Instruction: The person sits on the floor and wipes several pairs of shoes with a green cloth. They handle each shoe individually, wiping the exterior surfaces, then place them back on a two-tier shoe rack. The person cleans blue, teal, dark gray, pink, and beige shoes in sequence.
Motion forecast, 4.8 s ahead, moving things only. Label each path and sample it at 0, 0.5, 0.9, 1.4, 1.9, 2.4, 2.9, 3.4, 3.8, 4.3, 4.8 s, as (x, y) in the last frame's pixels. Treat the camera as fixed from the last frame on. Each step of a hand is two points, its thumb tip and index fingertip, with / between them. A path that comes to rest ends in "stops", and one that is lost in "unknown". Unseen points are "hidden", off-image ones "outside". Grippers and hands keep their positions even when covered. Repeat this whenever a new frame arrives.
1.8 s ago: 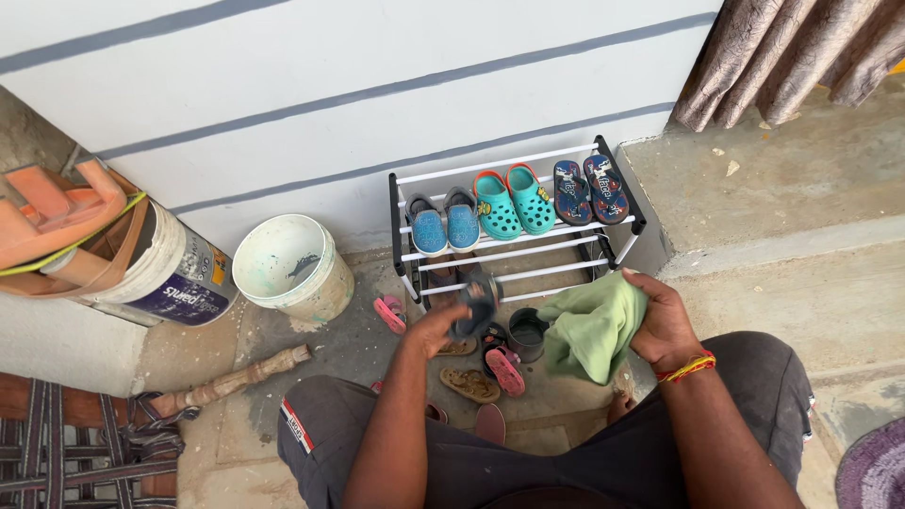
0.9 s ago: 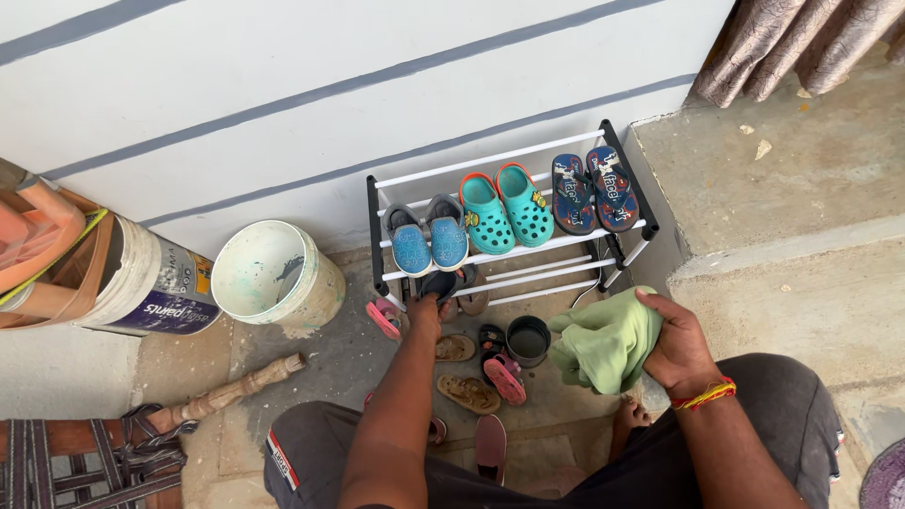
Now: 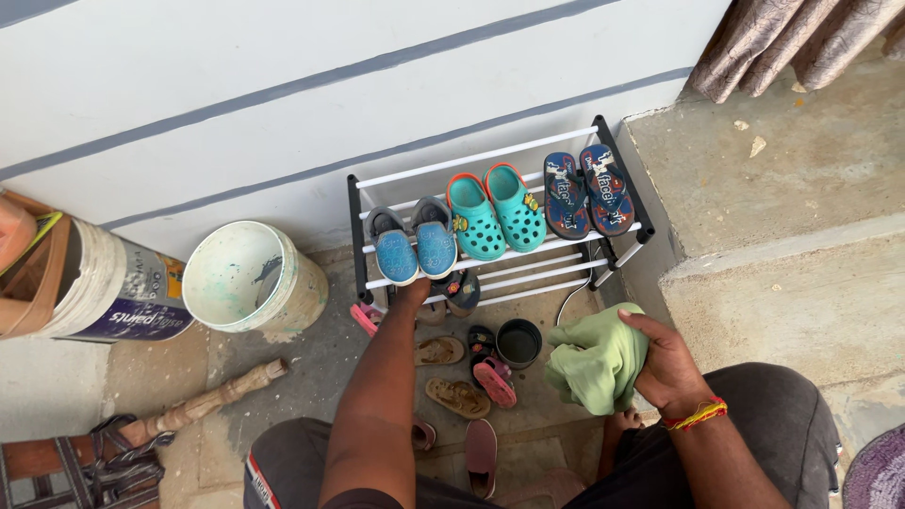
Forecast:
light green cloth: (595, 359) (584, 357) (584, 357) (586, 361) (584, 362) (582, 358) (580, 370) (577, 363) (531, 411) (549, 372) (529, 375)
dark gray child's clog: (481, 346) (481, 346) (481, 346) (481, 346) (481, 346) (478, 352) (459, 349) (500, 334) (494, 339) (479, 310) (477, 330)
left hand: (431, 256)/(427, 247) (453, 258)/(435, 242) (468, 305)/(432, 282) (463, 299)/(432, 280) (486, 359)/(481, 331) (487, 368)/(473, 356) (463, 325)/(443, 321) (499, 343)/(481, 331) (466, 351)/(502, 331) (458, 341)/(493, 321) (452, 349)/(492, 332)
right hand: (625, 310)/(601, 314) (611, 313)/(585, 320) (608, 317)/(582, 321) (609, 318)/(585, 324) (610, 322)/(582, 333) (607, 316)/(579, 328) (595, 318)/(575, 326) (537, 345)/(546, 339) (522, 366)/(519, 359) (494, 424)/(503, 389) (479, 448)/(503, 417)

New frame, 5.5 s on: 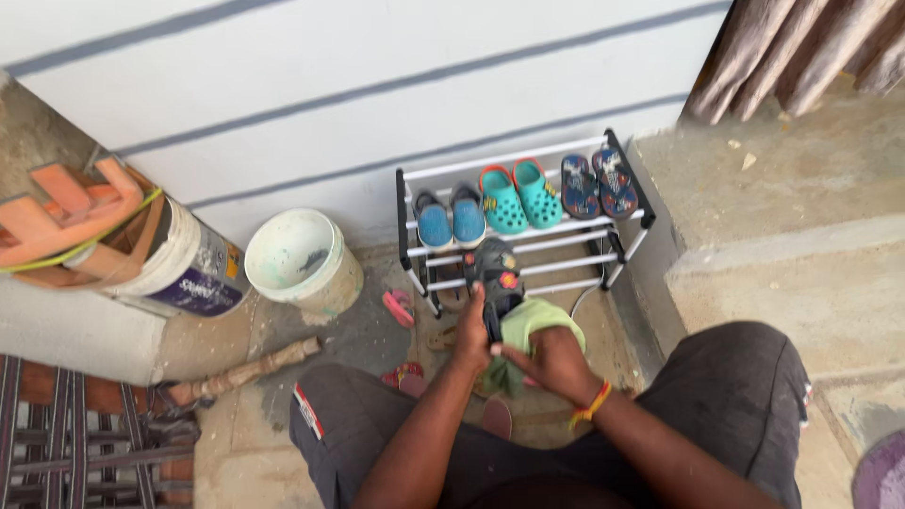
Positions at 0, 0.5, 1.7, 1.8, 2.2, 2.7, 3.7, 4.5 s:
light green cloth: (534, 328) (577, 291) (560, 270) (556, 279) (574, 296) (605, 288) (538, 323) (539, 312)
dark gray child's clog: (498, 283) (521, 288) (521, 302) (525, 307) (523, 295) (526, 327) (513, 285) (499, 273)
left hand: (477, 283)/(504, 277) (494, 285)/(518, 281) (500, 289)/(525, 295) (505, 292)/(530, 299) (495, 289)/(522, 294) (514, 293)/(518, 272) (480, 281)/(507, 280) (476, 275)/(491, 267)
right hand: (498, 352)/(521, 346) (575, 293)/(556, 281) (574, 261)/(571, 289) (586, 260)/(564, 281) (602, 246)/(585, 263) (526, 299)/(528, 294) (549, 288)/(529, 301) (509, 330)/(513, 322)

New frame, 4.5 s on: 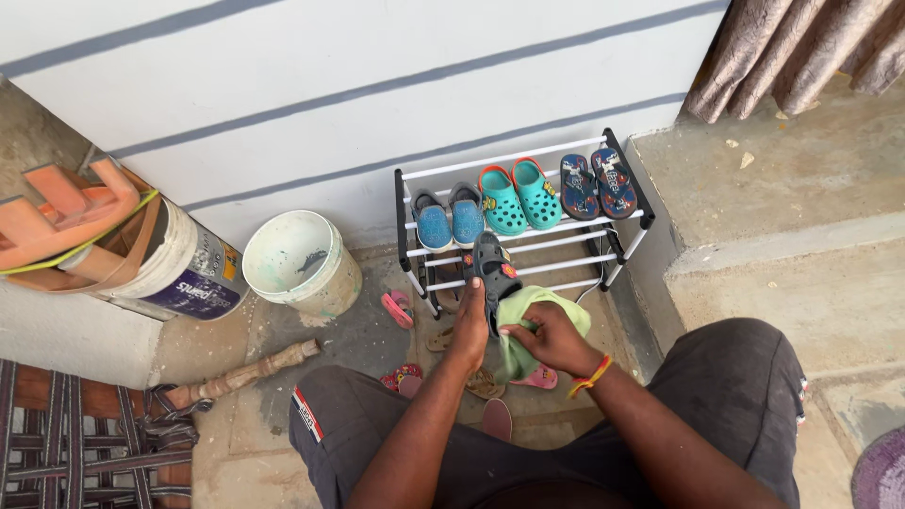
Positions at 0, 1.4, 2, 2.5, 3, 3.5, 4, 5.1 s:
light green cloth: (534, 317) (511, 341) (537, 336) (518, 354) (547, 324) (522, 353) (536, 384) (547, 373)
dark gray child's clog: (495, 279) (486, 279) (490, 286) (500, 286) (518, 283) (511, 287) (526, 328) (492, 334)
left hand: (472, 281)/(487, 273) (464, 292)/(493, 283) (460, 283)/(488, 287) (470, 287)/(490, 279) (496, 294)/(511, 282) (492, 293)/(511, 294) (512, 321)/(511, 308) (481, 313)/(473, 313)
right hand: (506, 335)/(509, 327) (495, 364)/(497, 356) (589, 286)/(562, 287) (525, 330)/(519, 346) (493, 344)/(512, 329) (509, 350)/(510, 350) (556, 300)/(538, 322) (516, 343)/(515, 341)

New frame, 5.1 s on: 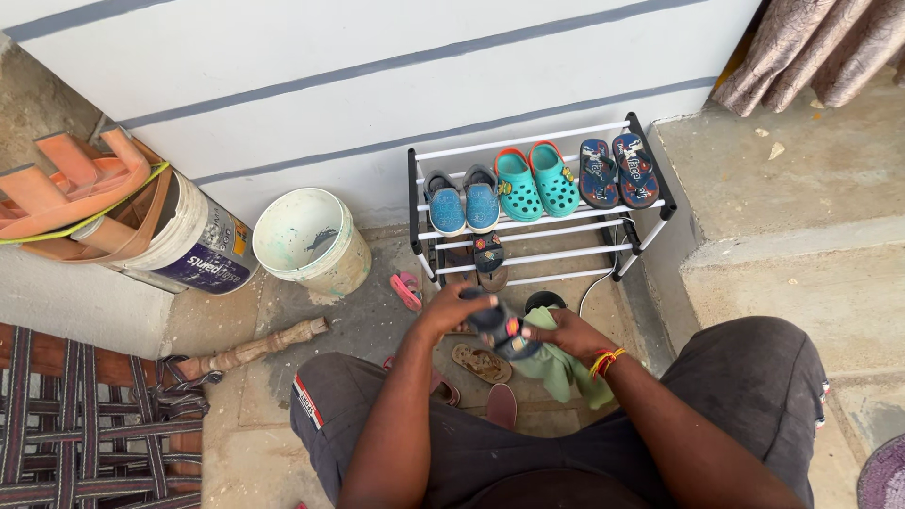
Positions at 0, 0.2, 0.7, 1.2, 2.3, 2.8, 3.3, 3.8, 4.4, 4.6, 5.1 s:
light green cloth: (556, 362) (525, 358) (547, 340) (554, 357) (566, 339) (599, 305) (590, 312) (599, 308) (562, 345) (537, 354) (532, 328)
dark gray child's clog: (502, 325) (504, 299) (474, 291) (458, 256) (457, 247) stops
pink sandal with white flower: (528, 353) (528, 353) (528, 353) (528, 353) (528, 353) (528, 353) (528, 354) (546, 318) (566, 290) (533, 287) (437, 270)
left hand: (491, 299)/(483, 298) (488, 283)/(484, 290) (477, 300)/(474, 300) (455, 257)/(438, 259) (474, 294)/(457, 283) (510, 384)/(532, 359) (521, 380)/(519, 371) (520, 350)/(518, 336) (535, 318)/(532, 274) (504, 306)/(474, 273) (406, 269)/(434, 250)
right hand: (525, 331)/(524, 328) (524, 311)/(524, 311) (541, 302)/(538, 308) (541, 326)/(539, 340) (564, 317)/(571, 327) (594, 292)/(607, 304) (589, 295)/(599, 309) (593, 279)/(601, 293) (562, 298)/(550, 291) (555, 301)/(540, 293) (584, 272)/(545, 272)

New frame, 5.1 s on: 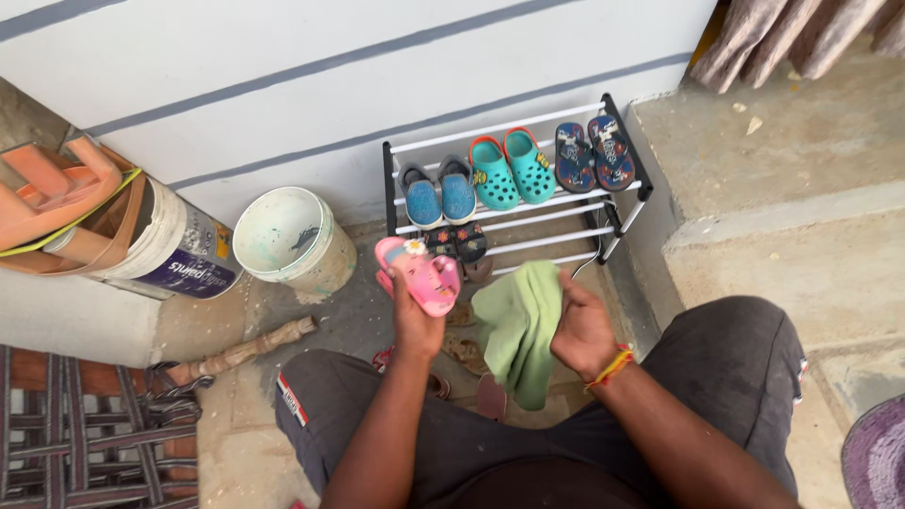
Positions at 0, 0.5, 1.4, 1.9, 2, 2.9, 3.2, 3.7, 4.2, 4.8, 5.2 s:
light green cloth: (519, 327) (554, 331) (523, 325) (515, 342) (531, 332) (563, 311) (540, 268) (528, 301) (548, 284) (518, 331) (516, 307)
pink sandal with white flower: (420, 274) (445, 282) (471, 274) (442, 267) (450, 266) (477, 283) (498, 279) (496, 292) (494, 303) (458, 268) (450, 253)
left hand: (392, 272)/(420, 251) (417, 276)/(451, 263) (456, 273)/(494, 266) (423, 267)/(452, 249) (428, 267)/(462, 251) (467, 277)/(476, 248) (507, 304)/(496, 264) (510, 324)/(505, 288) (478, 297)/(499, 292) (456, 276)/(472, 259) (453, 277)/(460, 253)
right hand: (569, 269)/(530, 270) (532, 298)/(514, 283) (486, 342)/(482, 323) (513, 335)/(502, 317) (496, 347)/(489, 321) (565, 297)/(553, 267) (499, 304)/(500, 267) (506, 310)/(502, 282) (575, 258)/(546, 247) (542, 307)/(527, 284) (485, 335)/(478, 302)

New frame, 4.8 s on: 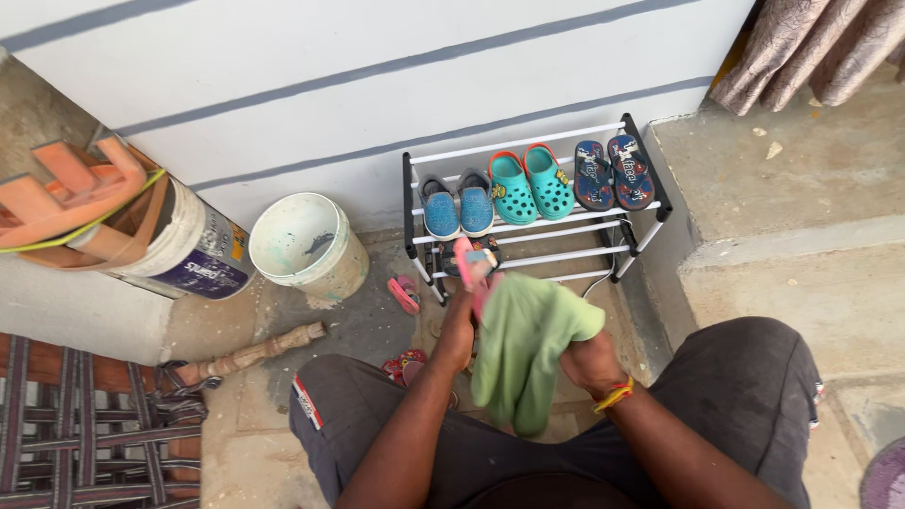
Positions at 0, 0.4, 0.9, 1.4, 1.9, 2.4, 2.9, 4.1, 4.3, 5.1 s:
light green cloth: (529, 339) (528, 315) (531, 326) (530, 322) (533, 335) (541, 311) (555, 347) (527, 396) (504, 390) (531, 364)
pink sandal with white flower: (474, 274) (466, 260) (483, 285) (485, 273) (487, 280) (496, 278) (489, 297) (494, 284) (512, 273) (520, 262)
left hand: (468, 283)/(484, 267) (466, 283)/(473, 260) (459, 285)/(482, 272) (467, 285)/(484, 264) (460, 283)/(477, 262) (483, 286)/(498, 264) (477, 294)/(488, 294) (495, 287)/(498, 286) (511, 272)/(505, 269) (509, 240)/(501, 241)
right hand: (554, 317)/(539, 293) (496, 343)/(490, 309) (539, 290)/(516, 280) (513, 336)/(504, 309) (540, 331)/(535, 300) (522, 328)/(515, 306) (574, 295)/(556, 299) (513, 391)/(513, 396) (509, 398)/(508, 403) (512, 380)/(543, 384)

